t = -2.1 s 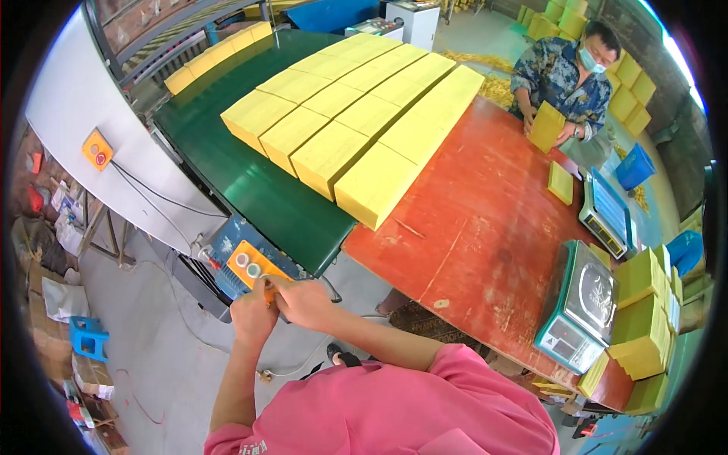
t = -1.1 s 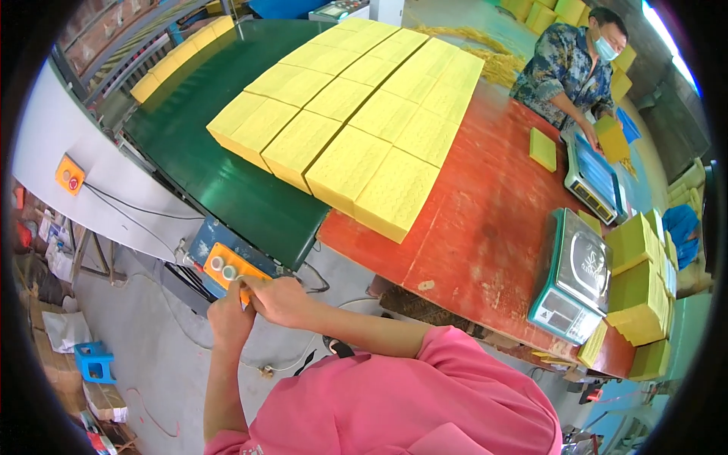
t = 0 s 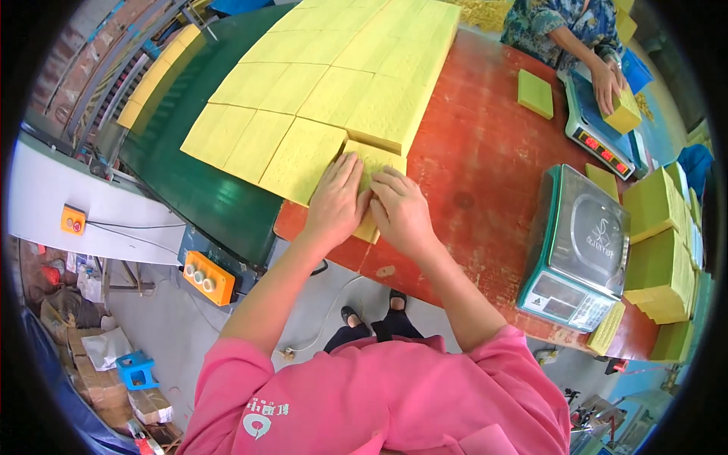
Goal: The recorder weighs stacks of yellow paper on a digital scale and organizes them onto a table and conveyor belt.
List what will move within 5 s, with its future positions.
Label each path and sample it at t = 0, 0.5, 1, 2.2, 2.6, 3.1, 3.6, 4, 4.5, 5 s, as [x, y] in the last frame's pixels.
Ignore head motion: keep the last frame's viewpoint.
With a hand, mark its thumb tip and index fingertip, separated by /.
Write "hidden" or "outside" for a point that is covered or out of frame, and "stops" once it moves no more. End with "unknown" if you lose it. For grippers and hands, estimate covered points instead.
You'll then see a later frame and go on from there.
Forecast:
yellow paper stack: [371, 182] [397, 272] [521, 256] [614, 224] stops
yellow paper stack: [387, 114] [387, 114] [387, 114] [400, 121] [444, 259] [401, 292] [455, 306] [660, 212] [650, 205] [644, 201]
left hand: [366, 190]/[358, 162] [388, 284]/[392, 246] [469, 263]/[474, 244] [406, 142]/[387, 101] [410, 281]/[441, 248] [360, 300]/[377, 277] [416, 330]/[424, 308] [665, 193]/[651, 183] [662, 184]/[636, 175] [645, 177]/[617, 160]
right hand: [380, 199]/[377, 184] [400, 316]/[393, 301] [517, 344]/[562, 304] [565, 274]/[573, 243] [463, 255]/[468, 222] [420, 307]/[439, 271] [499, 302]/[491, 278] [666, 221]/[653, 209] [651, 209]/[638, 204] [646, 211]/[632, 200]

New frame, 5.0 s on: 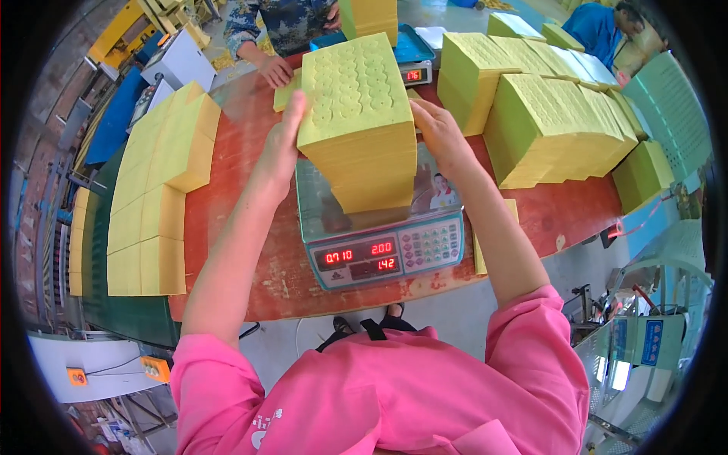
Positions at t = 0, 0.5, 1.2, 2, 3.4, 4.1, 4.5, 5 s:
yellow paper stack: [373, 190] [372, 181] [378, 174] stops
yellow paper stack: [357, 105] [356, 101] [365, 133] stops
thin bunch of yellow sheets: hidden hidden hidden hidden [509, 230] [381, 49] [347, 68] [349, 77]
left hand: [304, 95]/[311, 100] [319, 111]/[333, 101] [276, 287]/[302, 284] [299, 306]/[319, 308] [498, 267]/[500, 266] [324, 56]/[323, 82] [305, 70]/[301, 91] [311, 72]/[303, 93]
right hand: [409, 102]/[396, 106] [399, 94]/[381, 96] [435, 296]/[415, 296] [371, 335]/[361, 332] [536, 265]/[517, 265] [449, 81]/[436, 61] [386, 68]/[387, 40] [394, 88]/[395, 60]

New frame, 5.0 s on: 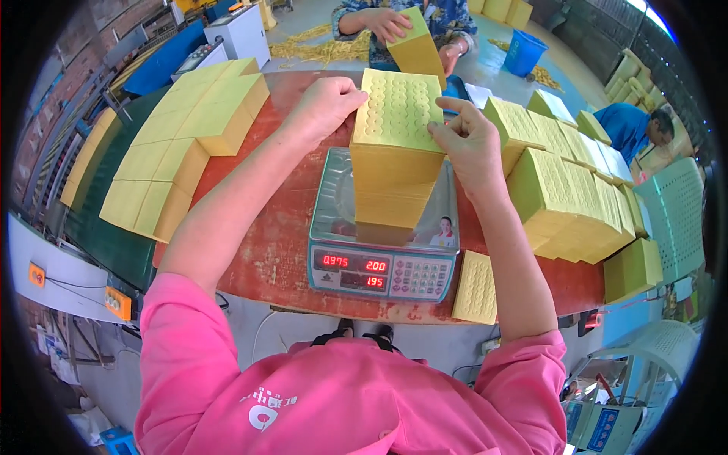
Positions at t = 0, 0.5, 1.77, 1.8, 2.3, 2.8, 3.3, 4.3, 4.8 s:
yellow paper stack: [390, 205] [390, 205] [373, 252] [373, 251] [438, 267] [569, 303] [611, 288] hidden hidden
yellow paper stack: [395, 162] [395, 162] [383, 207] [385, 202] [427, 226] [597, 265] [628, 264] hidden hidden
thin bunch of yellow sheets: [399, 108] [396, 110] [390, 157] [392, 153] [394, 199] [593, 254] hidden hidden hidden
yellow paper stack: [160, 210] [160, 210] hidden hidden hidden hidden hidden [168, 213] [182, 229]
left hand: [369, 93]/[357, 108] [308, 115]/[310, 123] [379, 147]/[379, 162] [376, 144]/[378, 160] [379, 201]/[387, 206] [603, 266]/[590, 271] [630, 263]/[614, 264] [157, 210]/[151, 205] [181, 229]/[166, 215]
right hand: [433, 129]/[441, 107] [474, 138]/[471, 128] [453, 234]/[441, 227] [452, 253]/[441, 246] [463, 293]/[450, 282] [584, 311]/[578, 304] [589, 313]/[594, 305] [271, 315]/[263, 315] [242, 322]/[240, 324]

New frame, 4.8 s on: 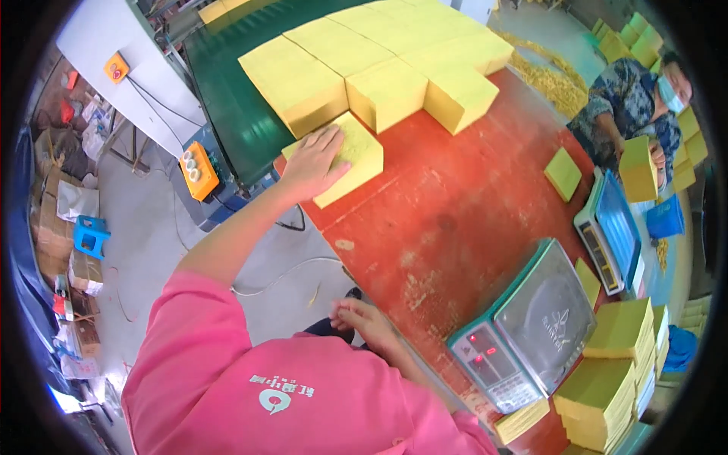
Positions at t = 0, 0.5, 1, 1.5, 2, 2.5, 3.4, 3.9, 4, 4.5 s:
yellow paper stack: [341, 159] [347, 247] [548, 313] [563, 329] [565, 334] stops
yellow paper stack: [387, 93] [387, 93] [387, 93] [387, 93] [388, 96] [407, 236] [369, 306] [552, 365] [604, 359] [611, 342]
left hand: [347, 165]/[337, 133] [347, 265]/[332, 213] [514, 297]/[543, 295] [516, 323]/[503, 345] [396, 110]/[385, 73] [373, 256]/[413, 237] [340, 318]/[349, 295] [472, 366]/[489, 338] [590, 332]/[586, 306] [622, 333]/[606, 306]
right hand: [342, 310]/[333, 303] [347, 312]/[347, 281] [522, 390]/[570, 367] [550, 363]/[576, 342] [435, 307]/[449, 277] [410, 256]/[426, 221] [388, 318]/[413, 301] [557, 396]/[555, 359] [609, 379]/[602, 349] [609, 348]/[600, 335]

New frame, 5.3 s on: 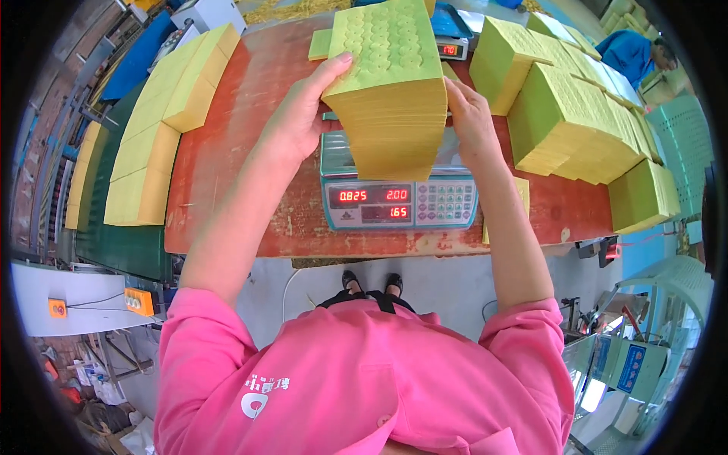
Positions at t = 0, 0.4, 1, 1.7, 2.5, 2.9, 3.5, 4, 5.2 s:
yellow paper stack: [394, 159] [395, 156] [396, 121] stops
thin bunch of yellow sheets: hidden hidden hidden hidden [513, 207] [511, 206] [513, 207] [513, 208] [428, 10]
left hand: [350, 56]/[360, 67] [333, 82]/[353, 81] [275, 156]/[298, 146] [283, 229]/[298, 225] [493, 246]/[494, 237] [492, 245]/[500, 227] [494, 244]/[500, 236] [496, 243]/[502, 238] [389, 22]/[383, 20]
right hand: [443, 81]/[430, 85] [455, 83]/[438, 75] [483, 161]/[465, 146] [467, 222]/[451, 217] [468, 272]/[455, 268] [524, 280]/[515, 275] [530, 267]/[520, 262] [521, 272]/[511, 267] [487, 63]/[478, 60]

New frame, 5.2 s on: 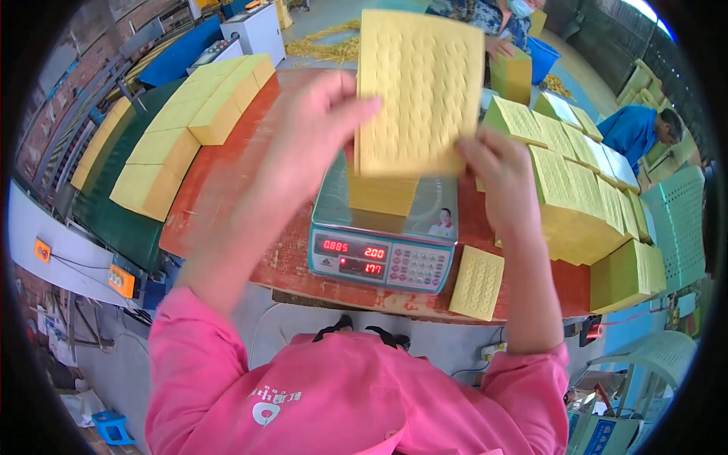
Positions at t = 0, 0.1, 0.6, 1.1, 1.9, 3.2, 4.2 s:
yellow paper stack: [382, 195] [382, 195] [382, 195] [382, 195] [382, 195] [382, 195] [370, 203]
thin bunch of yellow sheets: [416, 96] [394, 68] [392, 91] [389, 99] [380, 96] hidden [390, 115]
left hand: [379, 105]/[378, 100] [360, 61]/[358, 64] [361, 84]/[353, 93] [358, 90]/[348, 102] [364, 110]/[350, 94] [273, 209]/[280, 196] [366, 103]/[370, 115]
right hand: [462, 147]/[457, 143] [436, 100]/[434, 90] [424, 108]/[436, 86] [431, 111]/[435, 88] [452, 114]/[449, 105] [450, 258]/[442, 251] [420, 187]/[421, 174]

